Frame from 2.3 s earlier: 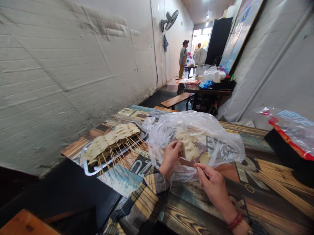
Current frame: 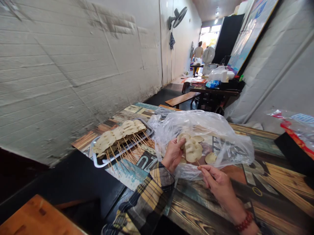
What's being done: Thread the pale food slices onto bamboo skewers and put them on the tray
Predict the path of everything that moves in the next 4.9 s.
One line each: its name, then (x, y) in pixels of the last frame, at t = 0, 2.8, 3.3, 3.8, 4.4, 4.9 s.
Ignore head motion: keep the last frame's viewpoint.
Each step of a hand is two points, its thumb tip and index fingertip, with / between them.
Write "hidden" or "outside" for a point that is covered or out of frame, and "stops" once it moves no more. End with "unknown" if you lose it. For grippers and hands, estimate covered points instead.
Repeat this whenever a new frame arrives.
bamboo skewer loaded with pale slices: (194, 153) (118, 140) hidden hidden hidden hidden
right hand: (201, 168)/(197, 171) (127, 149)/(126, 146) (196, 154)/(193, 151) (300, 184)/(287, 178) (280, 185)/(275, 180) (273, 192)/(266, 185)

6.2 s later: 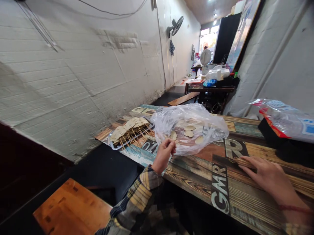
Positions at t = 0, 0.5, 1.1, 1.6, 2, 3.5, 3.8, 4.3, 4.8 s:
translucent white plastic bag: (189, 127) (189, 127) (189, 127) (189, 134) (195, 131) (193, 131) (193, 131) (195, 134) (197, 135)
thin bamboo skewer: (189, 151) (193, 151) (180, 145) hidden hidden hidden hidden hidden hidden
left hand: (176, 142)/(174, 146) (182, 154)/(181, 159) (171, 148)/(169, 148) unknown
right hand: (242, 164)/(240, 158) (210, 148)/(206, 141) (186, 136)/(184, 140) (182, 146)/(180, 150) (185, 142)/(184, 145) (208, 134)/(205, 137) (207, 138)/(205, 140) (207, 143)/(207, 145) (196, 142)/(193, 144)

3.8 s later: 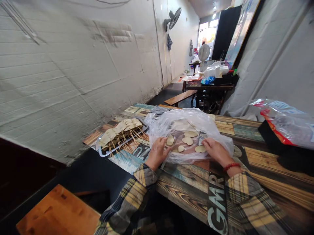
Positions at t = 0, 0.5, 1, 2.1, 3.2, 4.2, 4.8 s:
translucent white plastic bag: (189, 134) (192, 138) (193, 140) (189, 141) (194, 137) stops
thin bamboo skewer: hidden hidden hidden hidden (214, 139) (211, 157) (204, 156)
pale round food slice: hidden hidden hidden hidden (175, 139) hidden (192, 134)
left hand: (170, 149)/(171, 140) (184, 171)/(188, 167) (183, 176)/(187, 172) (180, 173)/(183, 171) (182, 141)/(179, 142) (187, 137)/(187, 135) (191, 136)/(191, 136)
right hand: (204, 143)/(202, 145) (204, 149)/(204, 151) (192, 148)/(189, 150) (199, 144)/(197, 144) (206, 145)/(200, 140) (201, 147)/(196, 144) (200, 148)/(194, 146)

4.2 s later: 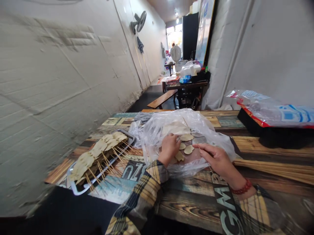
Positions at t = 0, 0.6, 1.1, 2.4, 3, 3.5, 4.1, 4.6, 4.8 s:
thin bamboo skewer: (211, 159) (202, 158) (205, 170) (196, 171) (200, 173) stops
pale round food slice: hidden (184, 136) (178, 142) (175, 142) (177, 142) (178, 142) (178, 143) (181, 144) (181, 145)
left hand: (180, 141)/(180, 139) (184, 138)/(183, 138) (174, 144)/(170, 140) (178, 144)/(175, 142) (178, 145)/(175, 142) (178, 144)/(175, 142) (180, 147)/(178, 144) (182, 148)/(179, 144) (179, 146)/(179, 145)
right hand: (199, 150)/(192, 147) (197, 151)/(190, 149) (196, 157)/(187, 149) (185, 158)/(182, 157) (189, 160)/(184, 156) stops

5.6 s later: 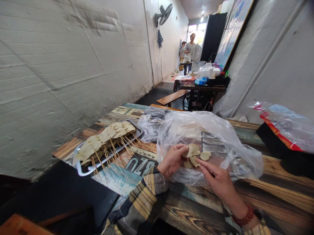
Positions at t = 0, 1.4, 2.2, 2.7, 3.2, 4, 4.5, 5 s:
thin bamboo skewer: (212, 183) (213, 183) (212, 182) (212, 183) (215, 182) (223, 179) (221, 179) (214, 183)
pale round food slice: (193, 150) (195, 150) (195, 148) (196, 151) (199, 153) (205, 147) (205, 147) (198, 154)
pale oval food slice: hidden hidden hidden hidden hidden hidden (192, 148) (186, 142)
left hand: (192, 148)/(189, 153) (193, 149)/(191, 155) (193, 148)/(193, 150) (191, 144)/(189, 149) (197, 150)/(196, 154) (194, 159)/(197, 160) (191, 151)/(190, 151) (187, 145)/(184, 142)
right hand: (200, 167)/(195, 161) (200, 164)/(195, 164) (199, 163)/(194, 165) (198, 164)/(193, 166) (201, 161)/(197, 163) (210, 156)/(204, 158) (210, 157)/(204, 159) (204, 164)/(198, 164)

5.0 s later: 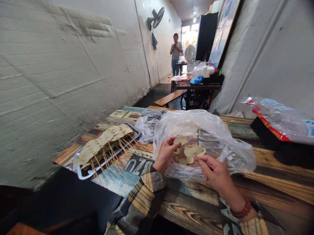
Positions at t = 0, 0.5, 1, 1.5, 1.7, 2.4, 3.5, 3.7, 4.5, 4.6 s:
thin bamboo skewer: (209, 178) (206, 178) (206, 179) (206, 179) (205, 179) (206, 179) (204, 179) (204, 179) (202, 176) (202, 175)
pale round food slice: (193, 151) (189, 155) (189, 155) (190, 155) (189, 155) (188, 155) stops

